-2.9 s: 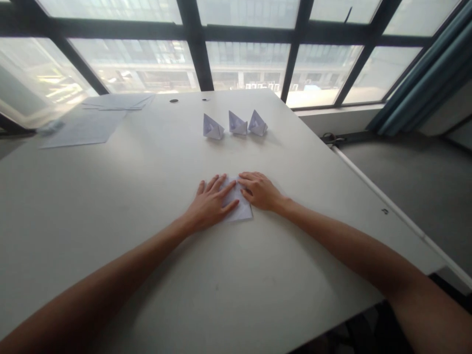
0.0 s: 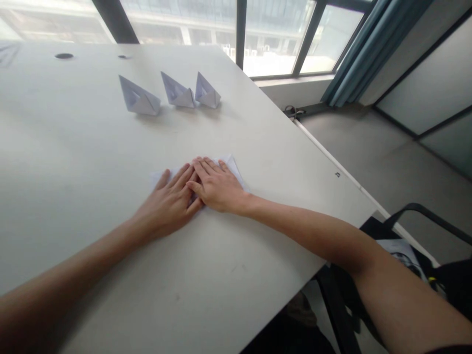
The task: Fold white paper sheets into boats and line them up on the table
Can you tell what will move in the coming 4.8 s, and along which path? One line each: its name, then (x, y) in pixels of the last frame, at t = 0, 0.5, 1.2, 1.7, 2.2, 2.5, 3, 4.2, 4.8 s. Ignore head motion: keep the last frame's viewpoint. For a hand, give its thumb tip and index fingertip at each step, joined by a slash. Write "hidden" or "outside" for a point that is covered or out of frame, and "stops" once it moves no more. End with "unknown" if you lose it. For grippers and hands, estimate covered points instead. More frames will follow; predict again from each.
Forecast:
partly folded white paper sheet: (198, 191) (213, 188) (206, 191) (202, 191) (200, 192) (202, 192) (210, 189) (210, 190) (205, 190)
left hand: (204, 196)/(204, 167) (212, 198)/(207, 168) (211, 195)/(204, 166) (193, 190)/(181, 168) (209, 192)/(206, 166) (208, 193)/(204, 166) unknown
right hand: (189, 183)/(193, 163) (220, 178)/(217, 157) (204, 181)/(197, 160) (215, 176)/(214, 154) (203, 182)/(187, 164) (202, 183)/(198, 162) (228, 160)/(230, 140) (216, 169)/(217, 154) (221, 165)/(218, 150)

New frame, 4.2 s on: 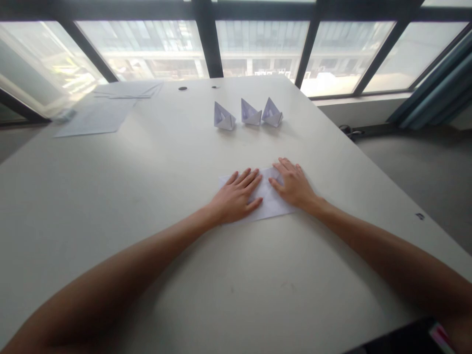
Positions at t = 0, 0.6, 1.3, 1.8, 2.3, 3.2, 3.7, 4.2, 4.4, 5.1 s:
partly folded white paper sheet: (261, 196) (258, 195) (258, 195) (259, 194) (257, 196) (256, 197) (251, 192) stops
right hand: (271, 179)/(272, 165) (275, 175)/(274, 162) (258, 192)/(256, 171) (277, 174)/(278, 151) unknown

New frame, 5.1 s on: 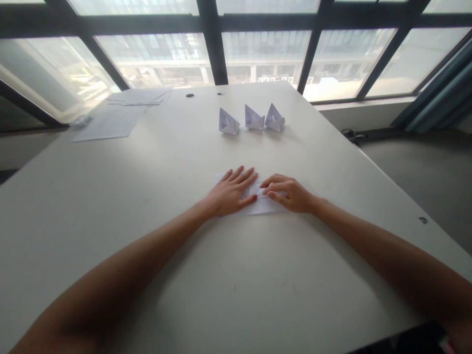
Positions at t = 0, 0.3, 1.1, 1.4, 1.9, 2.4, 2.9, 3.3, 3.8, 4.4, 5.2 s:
partly folded white paper sheet: (253, 195) (252, 197) (260, 195) (256, 197) (260, 194) (266, 194) (263, 194) (260, 192) (258, 192) (257, 188) (255, 188)
right hand: (269, 194)/(263, 197) (267, 188)/(261, 190) (253, 172)/(250, 163) (252, 172)/(249, 161) (251, 191)/(252, 169) (266, 182)/(261, 166) (258, 197)/(257, 172) (259, 197)/(258, 177) (258, 202)/(259, 178) (263, 197)/(258, 185) (264, 194)/(259, 185)

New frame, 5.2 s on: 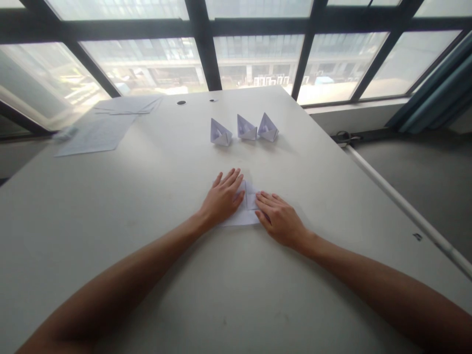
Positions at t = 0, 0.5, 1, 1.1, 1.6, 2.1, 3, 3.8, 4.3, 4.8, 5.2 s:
left hand: (244, 192)/(245, 176) (253, 203)/(250, 181) stops
right hand: (257, 212)/(252, 200) (251, 220)/(256, 194) (251, 221)/(258, 191) (249, 225)/(254, 194) (249, 224)/(254, 196) (253, 218)/(262, 192) (254, 217)/(257, 194) (253, 216)/(257, 193) (251, 222)/(250, 197) (254, 214)/(263, 189) (251, 218)/(251, 194)

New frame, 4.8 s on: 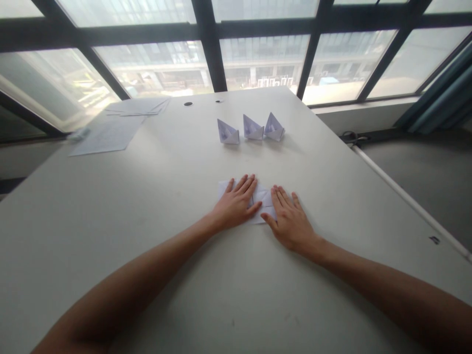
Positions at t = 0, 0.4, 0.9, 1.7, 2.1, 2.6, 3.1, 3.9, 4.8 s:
right hand: (262, 213)/(271, 188) (258, 218)/(258, 194) (261, 215)/(265, 194) (259, 219)/(258, 197) (266, 207)/(270, 192) (268, 205)/(270, 191) (265, 207)/(266, 199) (264, 204)/(270, 184) (264, 208)/(261, 189)

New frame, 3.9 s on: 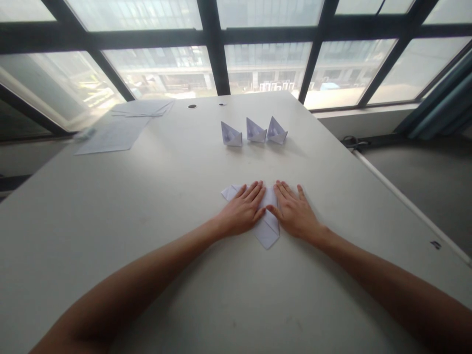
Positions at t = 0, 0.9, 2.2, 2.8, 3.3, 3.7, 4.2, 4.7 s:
left hand: (267, 209)/(267, 189) (267, 210)/(269, 188) (267, 209)/(257, 185) (268, 208)/(260, 185) (268, 211)/(265, 187) stops
right hand: (266, 206)/(272, 186) (266, 210)/(263, 191) (266, 209)/(264, 191) (268, 206)/(269, 188) (265, 212)/(264, 190) (266, 208)/(269, 189) (264, 214)/(262, 192) (267, 207)/(269, 188)

